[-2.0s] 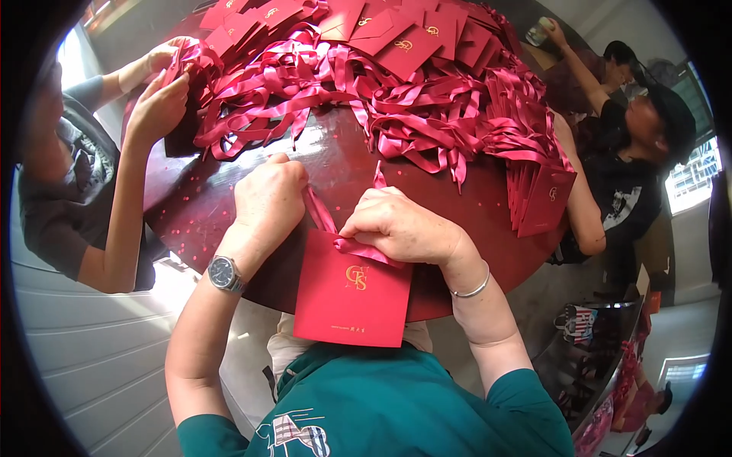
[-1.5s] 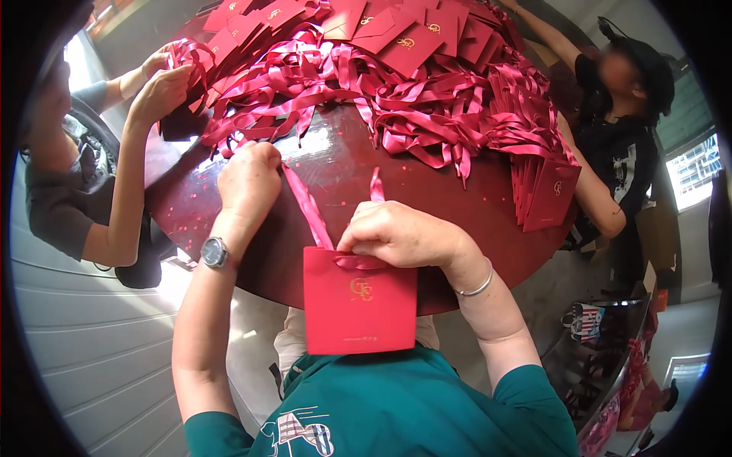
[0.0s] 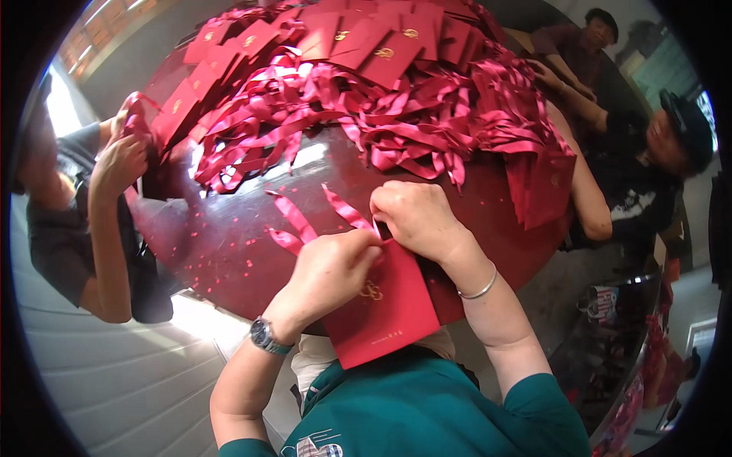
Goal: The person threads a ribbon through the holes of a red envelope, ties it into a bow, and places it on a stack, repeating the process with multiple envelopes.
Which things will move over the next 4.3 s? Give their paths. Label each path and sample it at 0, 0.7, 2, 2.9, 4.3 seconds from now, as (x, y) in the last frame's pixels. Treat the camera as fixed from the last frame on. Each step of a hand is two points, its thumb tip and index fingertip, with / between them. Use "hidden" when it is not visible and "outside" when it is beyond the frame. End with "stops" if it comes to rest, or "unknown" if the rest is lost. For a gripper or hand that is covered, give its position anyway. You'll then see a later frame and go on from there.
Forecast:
red paper gift bag with gold logo: (381, 304) (383, 315) (385, 328) (373, 314) (363, 243)
pink satin ribbon: (376, 238) (381, 233) (354, 248) (372, 238) (335, 206)
left hand: (375, 253)/(377, 242) (393, 265)/(386, 255) (390, 284)/(381, 289) (353, 268)/(369, 252) (246, 260)/(235, 249)
right hand: (380, 213)/(383, 211) (381, 208)/(384, 206) (355, 248)/(362, 243) (363, 211)/(370, 214) (379, 202)/(370, 194)

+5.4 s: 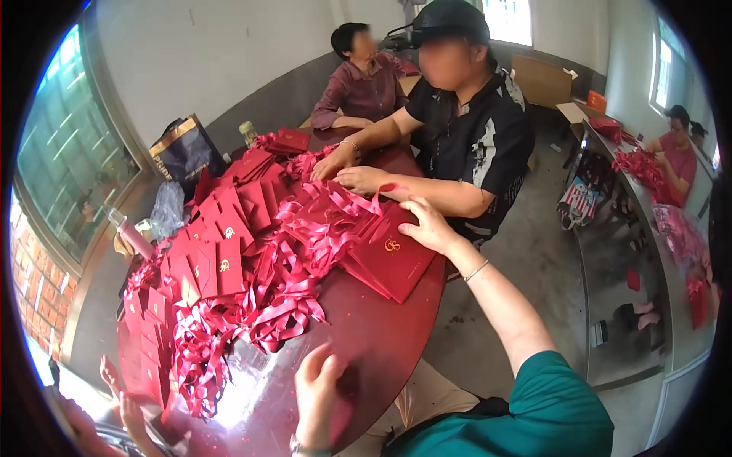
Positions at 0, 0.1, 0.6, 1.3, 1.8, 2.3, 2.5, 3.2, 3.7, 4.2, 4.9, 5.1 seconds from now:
red paper gift bag with gold logo: (395, 251) (385, 253) (360, 240) (348, 241) (352, 238) (355, 234) stops
red paper gift bag with gold logo: (229, 266) (229, 266) (229, 266) (229, 266) (229, 266) (229, 266) (229, 266) (229, 266) (243, 225) (300, 376) (291, 380) (289, 384)
left hand: (327, 363)/(318, 349) (375, 317)/(347, 302) (355, 261)/(336, 256) (343, 277)/(328, 264) (346, 277)/(331, 263) (345, 271)/(326, 258) (329, 299)/(314, 277) (296, 363)/(280, 347) (298, 362)/(283, 345) (261, 374)/(231, 355) (268, 376)/(252, 360) (273, 378)/(258, 362)
right hand: (400, 226)/(402, 205) (391, 229)/(400, 212) (364, 230)/(376, 203) (356, 225)/(367, 202) (358, 222)/(370, 200) (361, 217)/(373, 188) (370, 225)/(374, 196) (244, 272)/(246, 258) (244, 220)/(251, 217) (279, 356)/(268, 350) (286, 356)/(270, 343) (287, 362)/(279, 352)

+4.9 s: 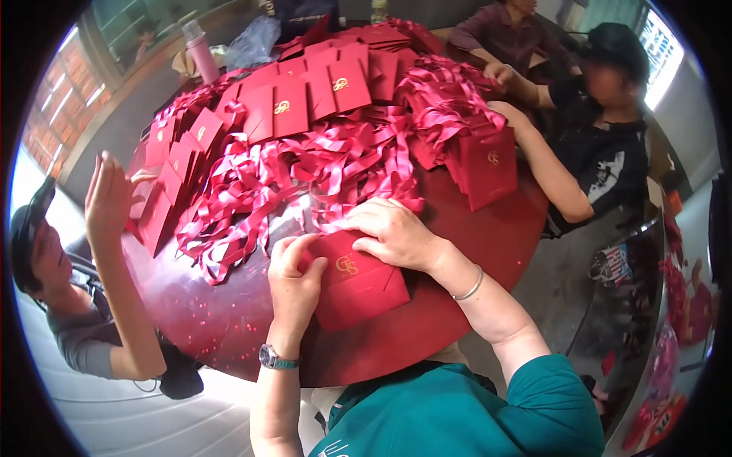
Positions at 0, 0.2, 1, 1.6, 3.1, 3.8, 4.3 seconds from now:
red paper gift bag with gold logo: (355, 280) (352, 283) (339, 315) (344, 305) (327, 316) (322, 325) (329, 320)
pink satin ribbon: hidden hidden (320, 228) (352, 240) (337, 247) (329, 249) (332, 249)
left hand: (320, 261)/(314, 236) (326, 267)/(320, 242) (335, 274)/(324, 272) (323, 267)/(317, 262) (325, 277)/(323, 267) (314, 274)/(315, 265) (322, 278)/(320, 276)
right hand: (358, 248)/(348, 226) (358, 256)/(358, 241) (314, 218)/(327, 212) (354, 236)/(346, 228) (339, 274)/(344, 273) (333, 274)/(339, 275) (335, 264)/(342, 262)

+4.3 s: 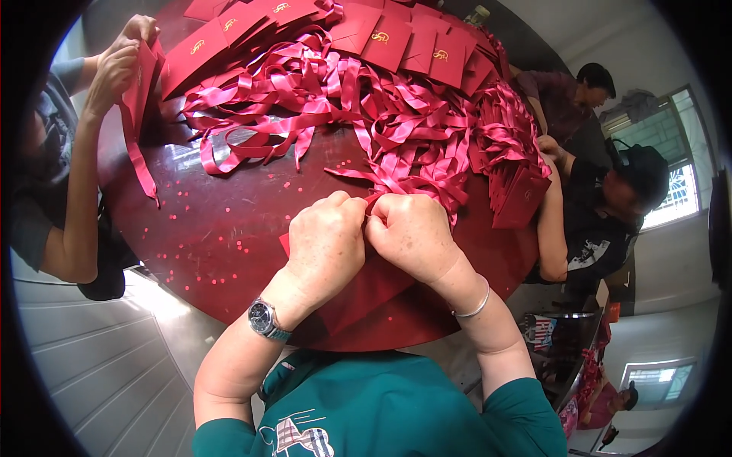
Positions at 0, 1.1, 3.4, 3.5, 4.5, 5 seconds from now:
red paper gift bag with gold logo: (360, 274) (366, 280) (373, 277) (372, 278) (381, 275) (375, 270)
pink satin ribbon: (375, 199) (385, 230) (403, 244) (402, 245) (424, 235) (401, 239)
left hand: (355, 224)/(356, 221) (376, 228)/(364, 211) (364, 214)/(364, 206) (363, 214)/(363, 206) (363, 197)/(356, 183) (365, 274)/(358, 267)
right hand: (373, 215)/(377, 217) (380, 204)/(375, 199) (425, 273)/(418, 244) (426, 275)/(419, 247) (501, 304)/(437, 211) (436, 270)/(427, 230)

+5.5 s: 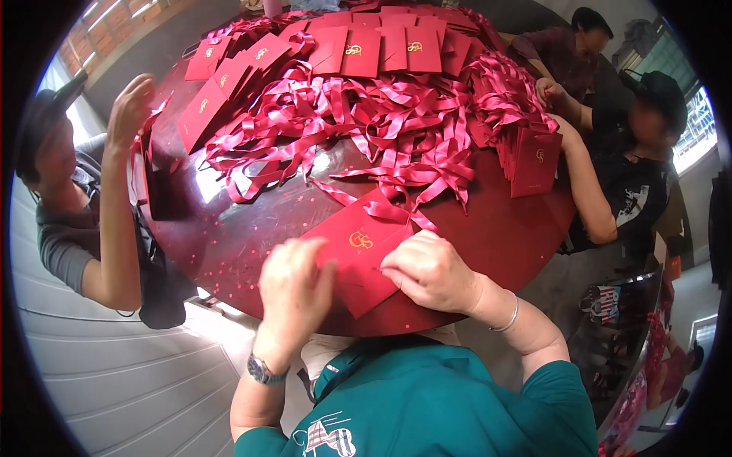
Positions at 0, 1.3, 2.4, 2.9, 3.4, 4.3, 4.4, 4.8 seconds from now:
red paper gift bag with gold logo: (360, 254) (381, 243) (374, 241) (372, 246) (371, 240) (383, 250) (388, 249) (396, 259)
pink satin ribbon: (406, 217) (406, 200) (395, 195) (389, 195) (390, 197) (371, 232) (372, 232) (352, 219)
left hand: (333, 266)/(323, 243) (348, 243)/(350, 224) (344, 237)/(348, 221) (344, 235)/(347, 218) (340, 234)/(345, 218) (353, 247)/(359, 239) (360, 246)/(361, 238) (287, 201)/(289, 196)
right hand: (388, 274)/(387, 268) (366, 239)/(368, 235) (364, 231)/(368, 229) (363, 228)/(363, 226) (355, 229)/(356, 222) (368, 252)/(369, 230) (367, 259)/(372, 233) (382, 252)/(377, 217)

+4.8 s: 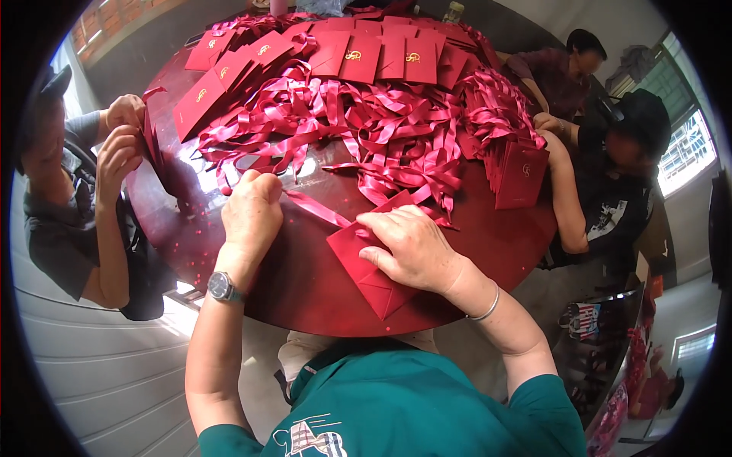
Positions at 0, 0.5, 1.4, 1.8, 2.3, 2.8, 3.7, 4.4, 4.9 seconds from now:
red paper gift bag with gold logo: (383, 257) (396, 260) (392, 279) (387, 284) (388, 288) (386, 290) (420, 189) (344, 211) (359, 227)
pink satin ribbon: (340, 219) (385, 225) (385, 227) (372, 245) (361, 250) (354, 251) hidden hidden hidden
pink satin ribbon: hidden hidden hidden hidden hidden hidden hidden (423, 214) (455, 224)
left hand: (276, 197)/(278, 193) (363, 222)/(359, 213) (373, 234)/(377, 228) (335, 241)/(332, 230) (342, 255)/(342, 247) (342, 259)/(343, 252) (311, 218)/(307, 201) (310, 207)/(304, 185) (344, 198)/(338, 175)
right hand: (367, 254)/(365, 218) (403, 206)/(397, 194) (379, 183)/(384, 192) (372, 201)/(369, 191) (329, 222)/(333, 217) (323, 210)/(327, 205) (447, 218)/(450, 185) (443, 230)/(445, 223) (491, 271)/(475, 245)

